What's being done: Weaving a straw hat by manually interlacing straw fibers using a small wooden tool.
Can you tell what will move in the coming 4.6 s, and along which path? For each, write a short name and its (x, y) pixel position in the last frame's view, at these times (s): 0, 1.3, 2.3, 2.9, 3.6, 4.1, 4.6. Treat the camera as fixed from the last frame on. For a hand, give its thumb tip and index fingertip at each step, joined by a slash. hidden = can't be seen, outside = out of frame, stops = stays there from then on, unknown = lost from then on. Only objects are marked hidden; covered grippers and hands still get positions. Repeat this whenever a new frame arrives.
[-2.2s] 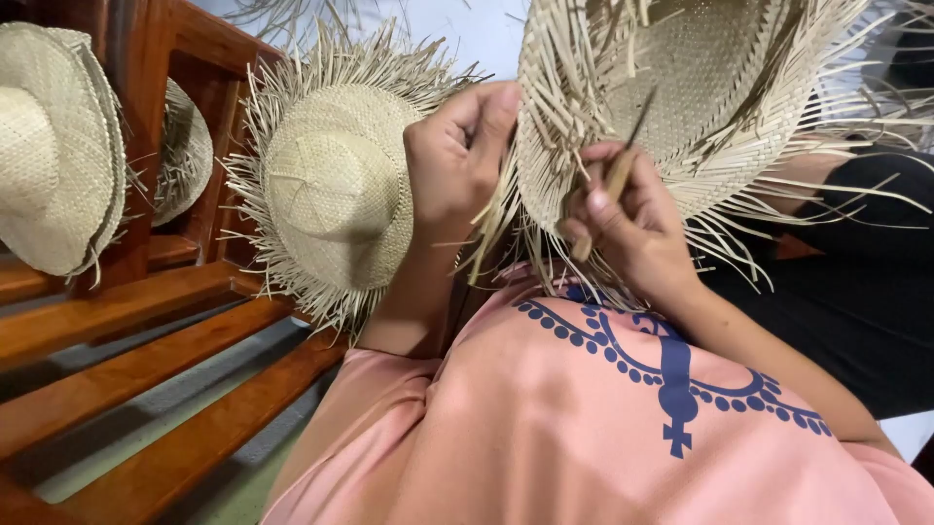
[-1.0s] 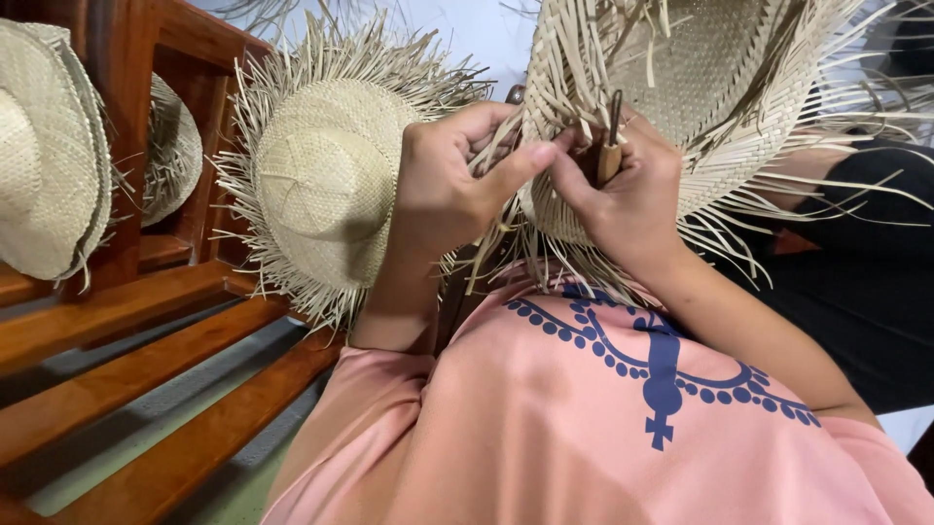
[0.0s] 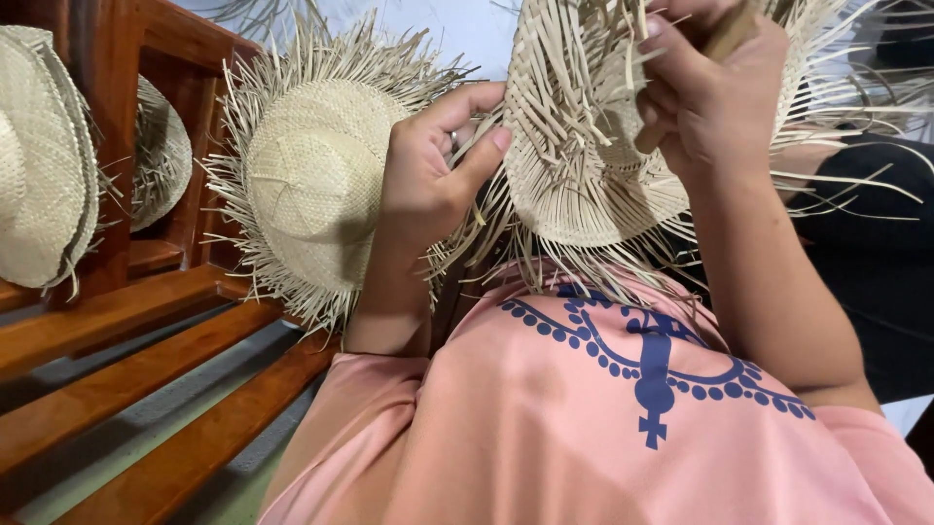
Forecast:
unfinished woven straw hat with long loose fibers: (654, 96) (647, 91) (672, 93) stops
small wooden-handled metal hook tool: (727, 38) (744, 45) (576, 152) (571, 157) (579, 152) (570, 150) (564, 142)
left hand: (505, 130)/(507, 88) (503, 120)/(514, 120) (514, 123)/(523, 100) (520, 111)/(531, 99) (521, 109)/(529, 83) (519, 109)/(527, 79) (522, 112)/(529, 88)
right hand: (639, 19)/(653, 23) (692, 72)/outside (589, 183)/(588, 149) (572, 184)/(580, 153) (576, 172)/(597, 165) (571, 168)/(576, 148) (565, 161)/(573, 148)

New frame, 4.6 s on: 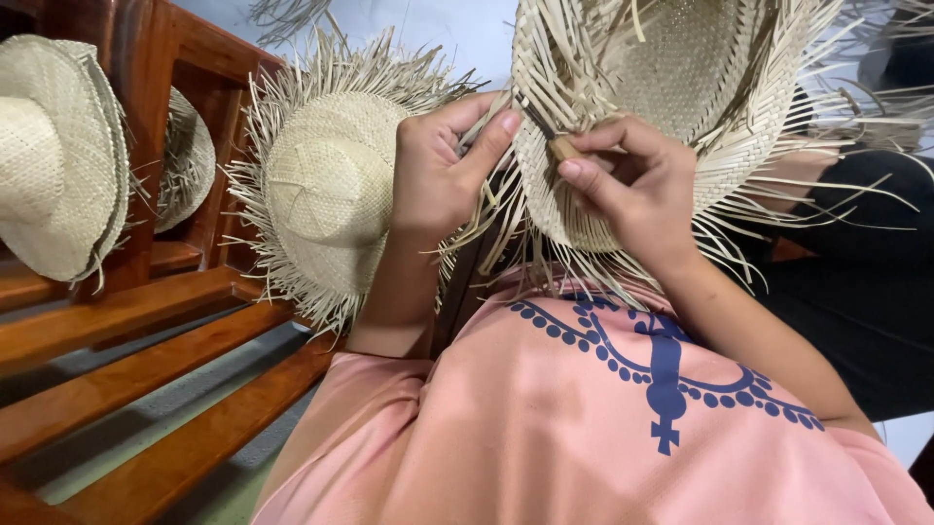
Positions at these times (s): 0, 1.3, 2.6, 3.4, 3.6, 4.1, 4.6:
small wooden-handled metal hook tool: (560, 147) (537, 152) (535, 152) (551, 174) (582, 204) (596, 210) (613, 211)
left hand: (518, 117)/(527, 96) (462, 141)/(479, 163) (458, 80)/(484, 82) (500, 119)/(506, 114) (493, 113)/(496, 97) (495, 113)/(501, 102) (501, 117)/(505, 108)
right hand: (561, 165)/(569, 153) (539, 170)/(545, 147) (533, 168)/(552, 162) (561, 185)/(540, 147) (576, 207)/(557, 170) (593, 227)/(584, 192) (604, 224)/(614, 175)

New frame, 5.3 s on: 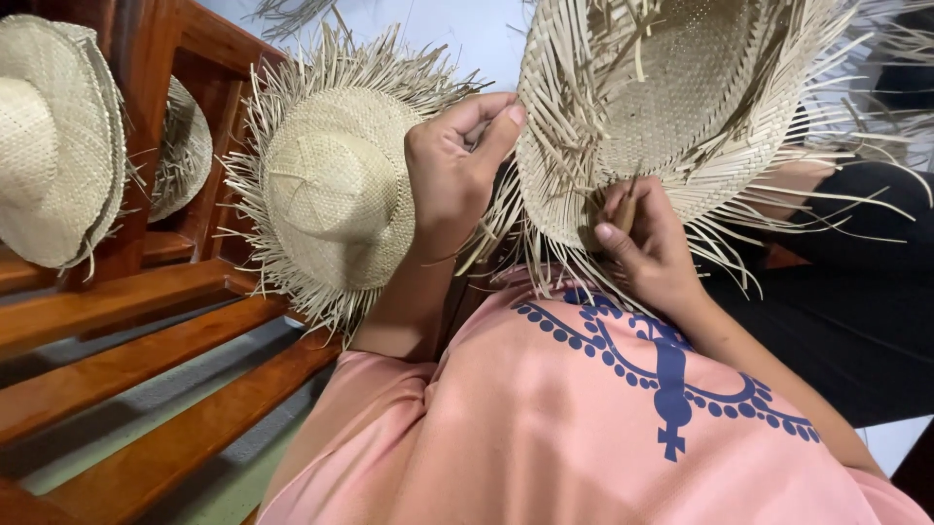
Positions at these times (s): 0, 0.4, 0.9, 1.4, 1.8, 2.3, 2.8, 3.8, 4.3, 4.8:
small wooden-handled metal hook tool: (625, 213) (624, 170) (641, 149) (729, 56) (714, 62) (724, 40) (724, 42) (578, 164) stops
left hand: (518, 114)/(525, 104) (541, 134)/(541, 116) (529, 128)/(532, 118) (518, 129)/(535, 124) (514, 129)/(523, 115) (537, 136)/(543, 127) (519, 128)/(532, 134) (529, 134)/(540, 118) (530, 140)/(538, 116) (532, 131)/(542, 125)
right hand: (599, 226)/(613, 213) (568, 168)/(610, 212) (594, 144)/(619, 187) (665, 42)/(687, 51) (637, 47)/(671, 46) outside/(675, 93) (678, 38)/(699, 16) (585, 192)/(581, 162) (578, 197)/(580, 166) (573, 192)/(578, 165)

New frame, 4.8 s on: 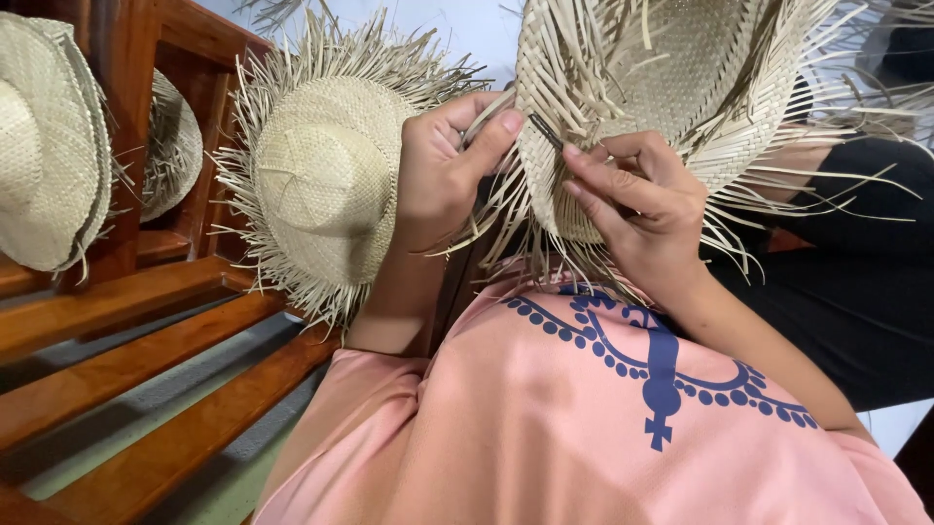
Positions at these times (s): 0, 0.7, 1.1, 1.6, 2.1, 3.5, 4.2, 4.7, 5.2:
small wooden-handled metal hook tool: (566, 152) (563, 138) (564, 136) (563, 134) (551, 129) (551, 144) (548, 143) (537, 141) (538, 140)
left hand: (520, 119)/(530, 113) (518, 111)/(533, 107) (522, 113)/(537, 106) (523, 111)/(536, 128) (527, 122)/(531, 144) (486, 104)/(488, 115) (499, 96)/(513, 94) (484, 91)/(481, 99) (509, 117)/(522, 126)
right hand: (566, 182)/(570, 154) (572, 158)/(572, 139) (580, 163)/(566, 133) (554, 160)/(568, 129) (545, 152)/(560, 113) (542, 163)/(553, 124) (539, 165)/(549, 125) (533, 159)/(542, 126) (535, 155)/(540, 121)

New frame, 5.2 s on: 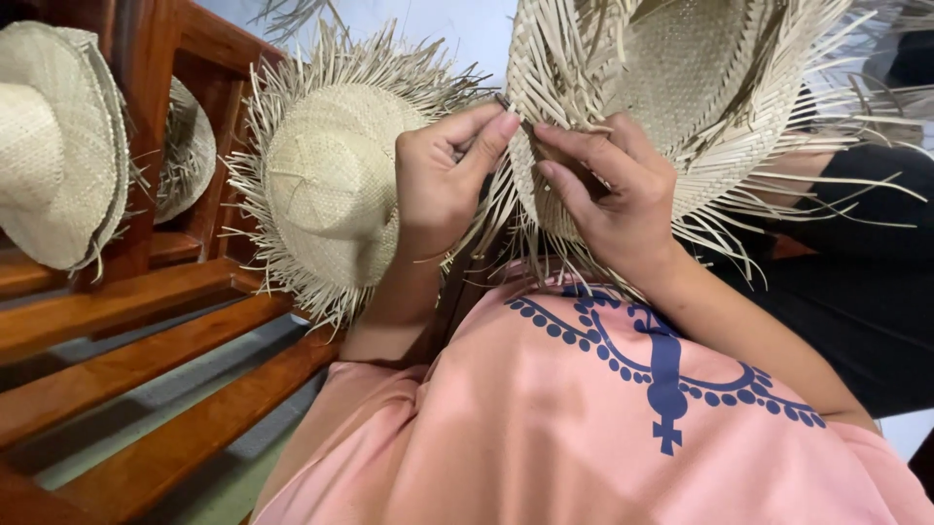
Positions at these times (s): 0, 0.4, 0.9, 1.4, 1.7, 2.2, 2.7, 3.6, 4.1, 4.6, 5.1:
small wooden-handled metal hook tool: (543, 143) (571, 184) (607, 209) (618, 198) (611, 217) (691, 146) (690, 54) (680, 47) (688, 37) (644, 131) (587, 155)
left hand: (514, 120)/(528, 129) (505, 115)/(505, 96) (503, 108)/(493, 70) (519, 120)/(514, 96) (516, 118)/(519, 106) (511, 125)/(526, 112) (511, 131)/(526, 118) (521, 129)/(533, 107) (514, 128)/(529, 109) (511, 126)/(526, 120) (518, 132)/(525, 121)
right hand: (540, 158)/(545, 124) (579, 189)/(548, 144) (613, 212)/(589, 179) (600, 222)/(595, 180) (602, 213)/(583, 185) (655, 126)/(644, 136) (631, 26)/(644, 48) (598, 31)/(611, 48) outside (573, 113)/(602, 137) (600, 182)/(597, 141)

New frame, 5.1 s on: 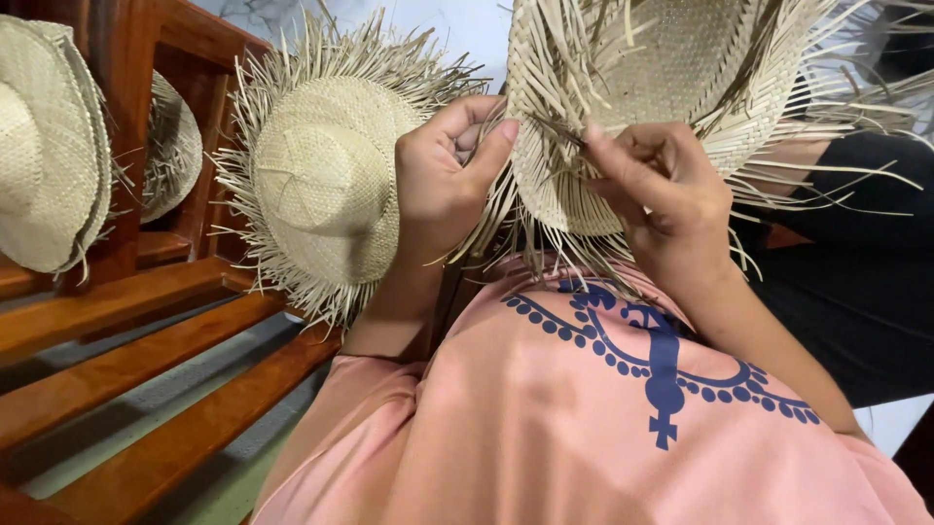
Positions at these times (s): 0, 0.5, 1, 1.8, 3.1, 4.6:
small wooden-handled metal hook tool: (584, 149) (577, 152) (571, 151) (571, 152) (568, 138) (549, 141)
left hand: (513, 126)/(520, 115) (518, 126)/(525, 119) (519, 124)/(525, 120) (522, 124)/(528, 115) (519, 115)/(527, 139) (455, 154)/(469, 171)
right hand: (597, 176)/(594, 135) (592, 173)/(579, 150) (570, 178)/(578, 154) (569, 173)/(576, 151) (560, 161)/(575, 129) (540, 163)/(555, 120)

